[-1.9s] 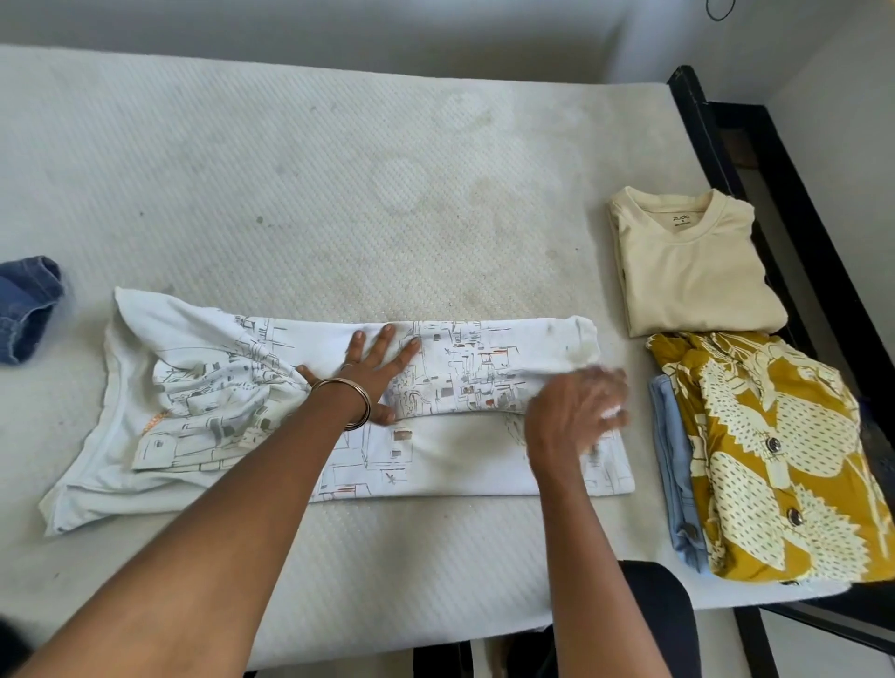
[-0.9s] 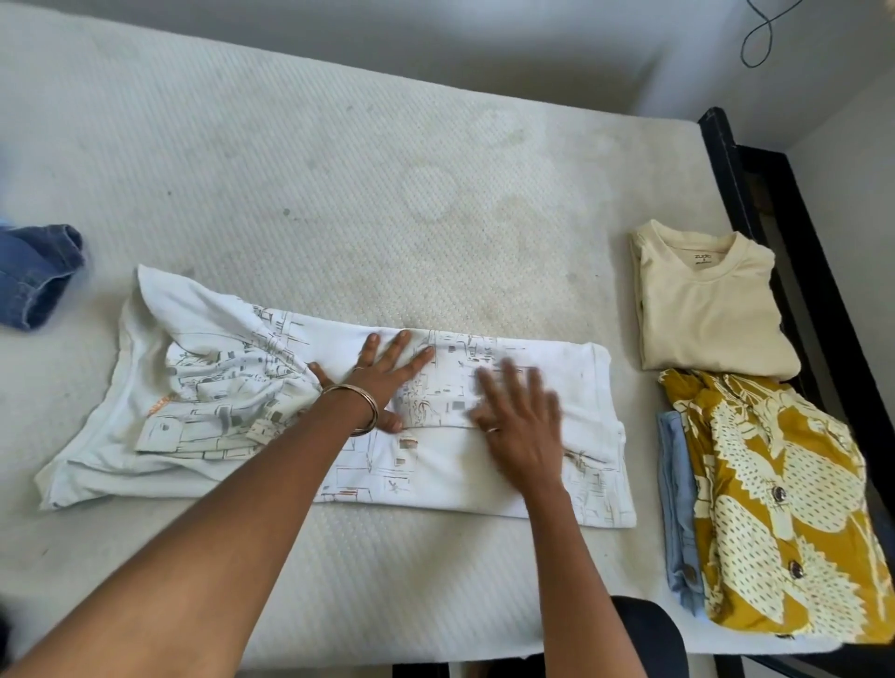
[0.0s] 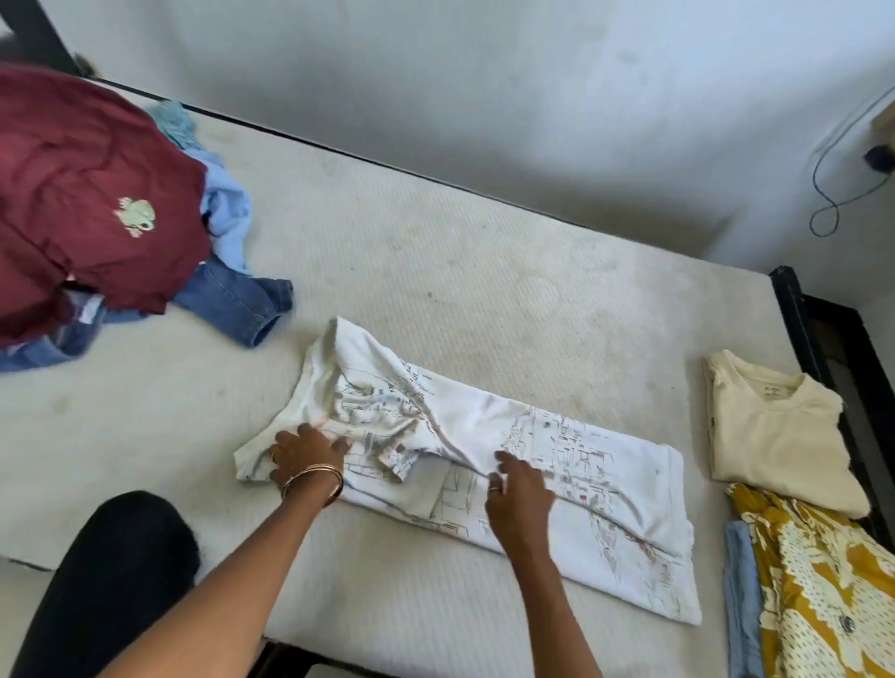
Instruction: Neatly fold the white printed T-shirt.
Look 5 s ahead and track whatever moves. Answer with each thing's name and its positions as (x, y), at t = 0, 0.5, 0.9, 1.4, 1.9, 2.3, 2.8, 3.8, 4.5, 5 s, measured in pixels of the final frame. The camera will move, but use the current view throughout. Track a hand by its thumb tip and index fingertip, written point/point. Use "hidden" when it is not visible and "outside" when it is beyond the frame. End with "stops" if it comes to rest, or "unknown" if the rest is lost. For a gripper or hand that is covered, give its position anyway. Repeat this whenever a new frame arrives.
left hand: (342, 441)/(309, 439) (362, 421)/(363, 420) (292, 398)/(329, 359) (327, 334)/(327, 335) (392, 382)/(392, 385) (379, 404)/(374, 417) (408, 395)/(408, 395) (388, 383)/(341, 331) (431, 437)/(429, 386) (450, 436)/(437, 386)
right hand: (499, 475)/(498, 450) (347, 463)/(368, 401) (382, 418)/(364, 424) (449, 415)/(447, 404) (437, 428)/(461, 397) (454, 458)/(435, 445) (447, 459)/(465, 452) (440, 439)/(479, 436) (463, 401)/(470, 402) (475, 439)/(503, 408)

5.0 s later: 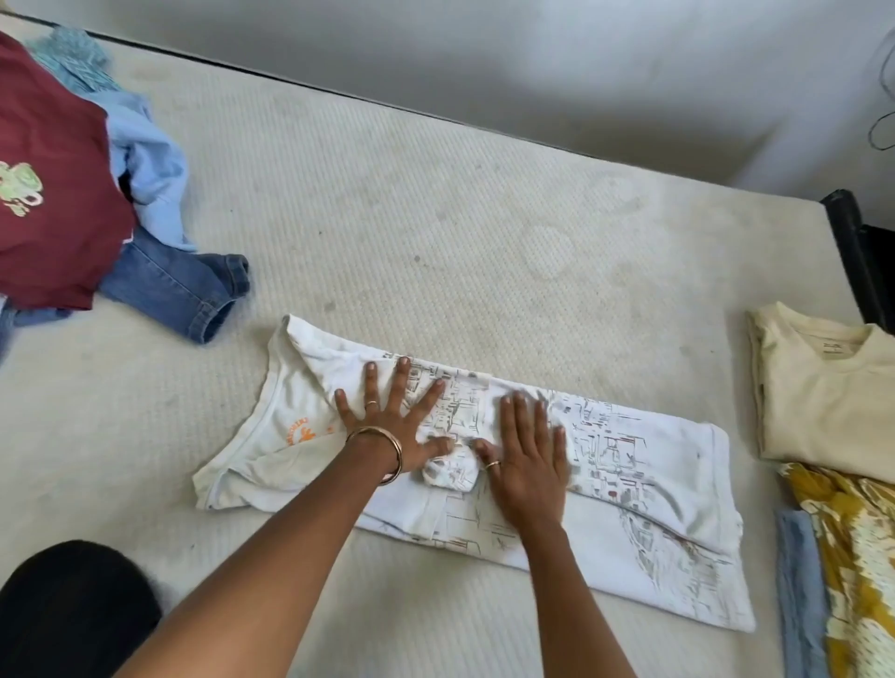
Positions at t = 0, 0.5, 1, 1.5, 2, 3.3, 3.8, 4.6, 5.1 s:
white printed T-shirt: (489, 468) (461, 460) (464, 462) (469, 465) (480, 469) (414, 453) (417, 449) (415, 454) (400, 438)
left hand: (453, 436)/(435, 376) (506, 505)/(530, 458) (613, 511)/(626, 481) (657, 530)/(661, 500) (721, 488)/(700, 493) (565, 454)/(536, 446) (554, 489)/(562, 398) (616, 472)/(588, 484) (387, 381)/(381, 380)
right hand: (484, 440)/(515, 398) (699, 509)/(751, 514) (706, 523)/(718, 514) (737, 512)/(747, 506) (715, 526)/(723, 514) (608, 526)/(585, 496) (590, 483)/(608, 489) (589, 504)/(585, 484) (540, 470)/(525, 448)

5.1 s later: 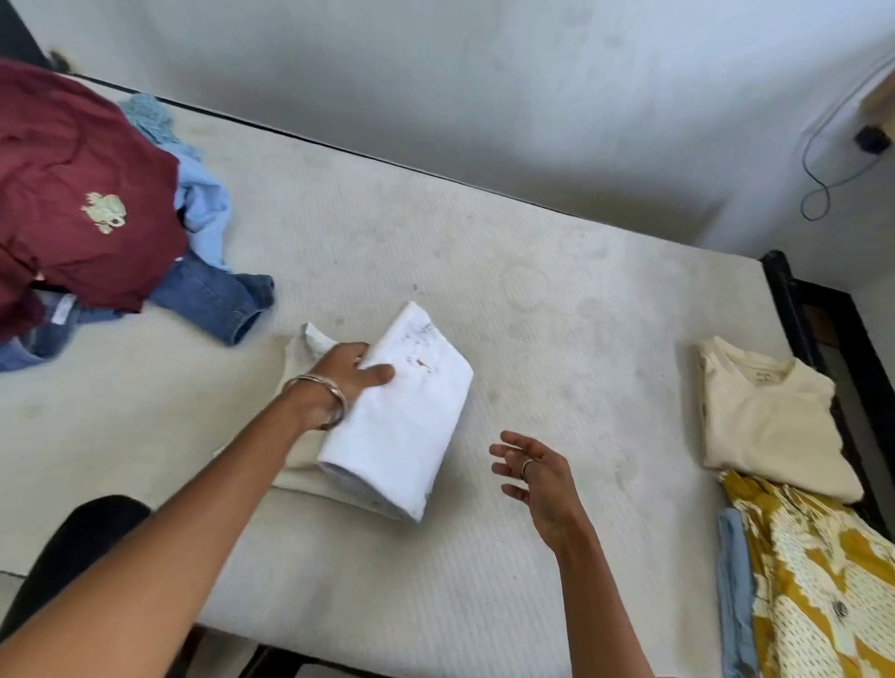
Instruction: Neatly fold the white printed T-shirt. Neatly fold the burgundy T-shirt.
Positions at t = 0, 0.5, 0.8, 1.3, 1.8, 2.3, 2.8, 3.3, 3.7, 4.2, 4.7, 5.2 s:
white printed T-shirt: (392, 417) (309, 409) (319, 411) (320, 409) (402, 328) (409, 452) (422, 476) (724, 487) (817, 395) (784, 416) (802, 416) (789, 426)
left hand: (384, 370)/(379, 369) (278, 387)/(275, 368) (308, 404)/(315, 366) (324, 383)/(323, 385) (331, 307)/(394, 324) (354, 451)/(340, 437) (383, 436)/(394, 457) (669, 463)/(654, 418) (773, 404)/(756, 389) (723, 443)/(686, 399) (664, 435)/(672, 430) (451, 423)/(464, 424)
right hand: (505, 453)/(494, 435) (330, 419)/(358, 377) (334, 412)/(371, 371) (356, 415)/(364, 396) (401, 404)/(378, 381) (478, 444)/(498, 449) (469, 482)/(473, 472) (770, 509)/(784, 464) (848, 427)/(859, 430) (850, 478)/(859, 467) (758, 469)/(773, 436) (540, 428)/(525, 404)

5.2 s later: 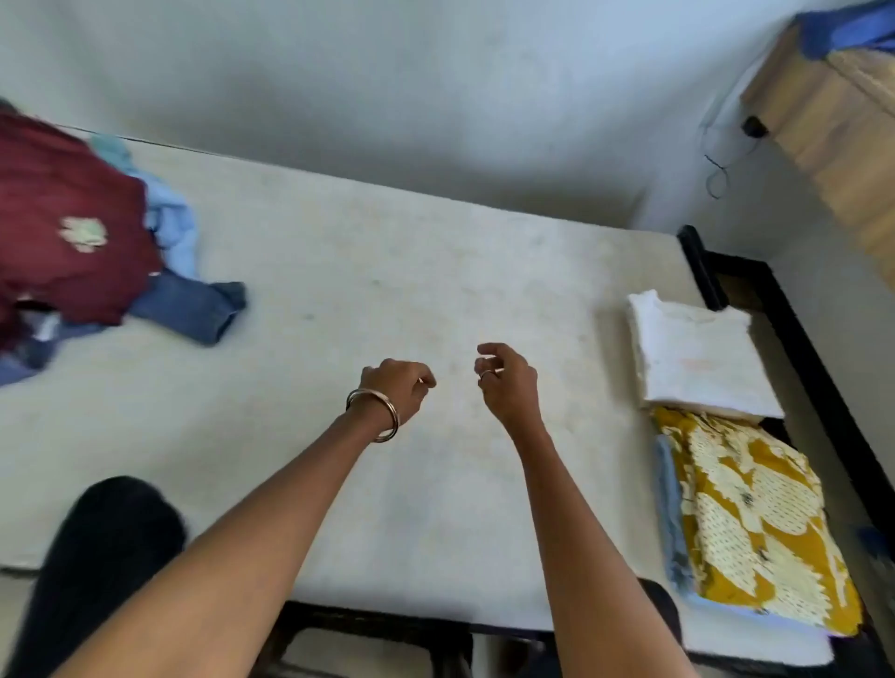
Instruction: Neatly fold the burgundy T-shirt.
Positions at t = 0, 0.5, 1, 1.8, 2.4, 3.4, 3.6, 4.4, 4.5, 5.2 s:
burgundy T-shirt: (67, 224) (67, 224) (54, 229) (290, 218) (393, 338) (390, 348) (391, 335) (458, 300) (449, 315) (388, 245)
left hand: (406, 379)/(419, 381) outside outside outside (155, 205)/(154, 224) (399, 389)/(372, 340) (352, 309)/(355, 292) (448, 176)/(416, 46) (467, 183)/(445, 119) outside
right hand: (480, 372)/(467, 355) (180, 339)/(170, 329) (89, 335)/(87, 319) (249, 196)/(226, 189) (483, 274)/(501, 248) (403, 296)/(405, 304) (397, 336)/(400, 272) (406, 142)/(408, 38) (417, 127)/(414, 27) (476, 233)/(453, 239)

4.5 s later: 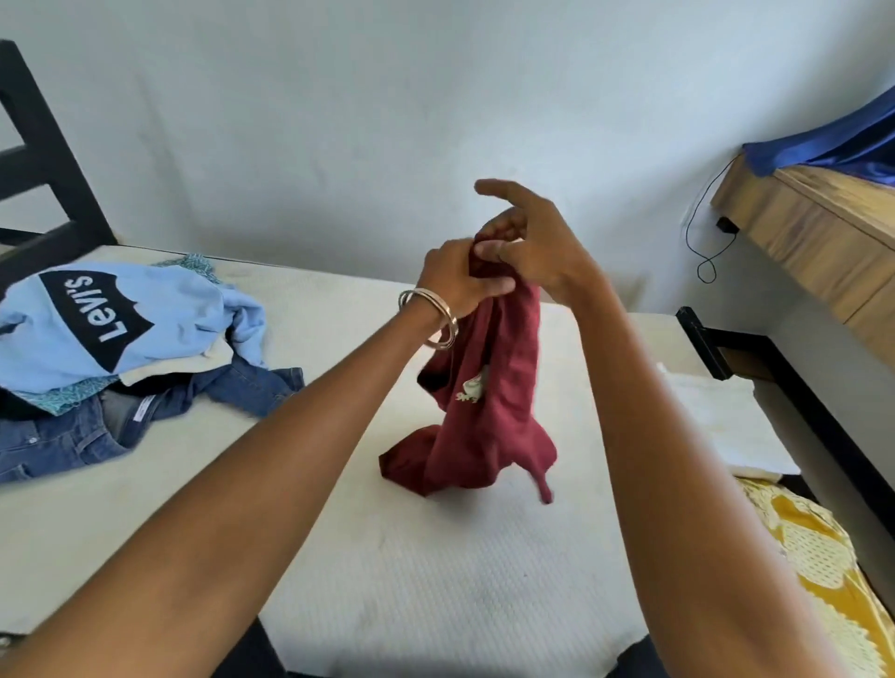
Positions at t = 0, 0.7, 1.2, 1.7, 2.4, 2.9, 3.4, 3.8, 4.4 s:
burgundy T-shirt: (487, 391) (435, 333) (393, 358) (411, 426) (444, 411) (419, 392) (420, 458) stops
left hand: (515, 287)/(495, 246) (359, 156)/(385, 184) (336, 214)/(392, 224) (428, 299)/(411, 249) (387, 238)/(380, 229) (351, 342)/(358, 320) (344, 537)/(350, 519) (356, 555)/(346, 517) (309, 537)/(331, 509)
right hand: (482, 254)/(480, 197) (520, 320)/(503, 325) (434, 340)/(418, 360) (444, 328)/(429, 303) (495, 464)/(500, 432) (571, 403)/(551, 370) (518, 546)/(524, 537) (483, 520)/(501, 505) (542, 501)/(537, 504)

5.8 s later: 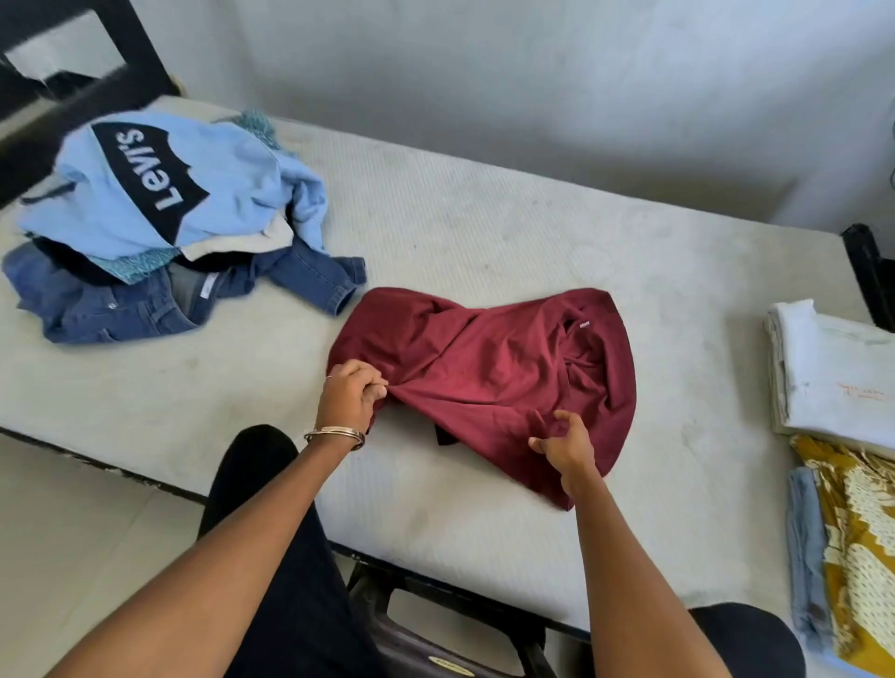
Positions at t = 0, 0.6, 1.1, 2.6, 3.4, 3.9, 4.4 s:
burgundy T-shirt: (489, 375) (518, 358) (519, 407) (511, 424) (493, 407) (510, 391) (498, 394)
left hand: (377, 392)/(382, 388) (433, 343)/(440, 324) (407, 337)/(395, 326) (466, 386)/(445, 378) (350, 318)/(327, 313) (501, 287)/(534, 268) (475, 239)/(482, 225)
right hand: (531, 439)/(547, 417) (677, 373)/(660, 373) (675, 364)/(676, 367) (577, 419)/(583, 426) (533, 357)/(537, 347) (595, 322)/(603, 293) (661, 308)/(660, 298)

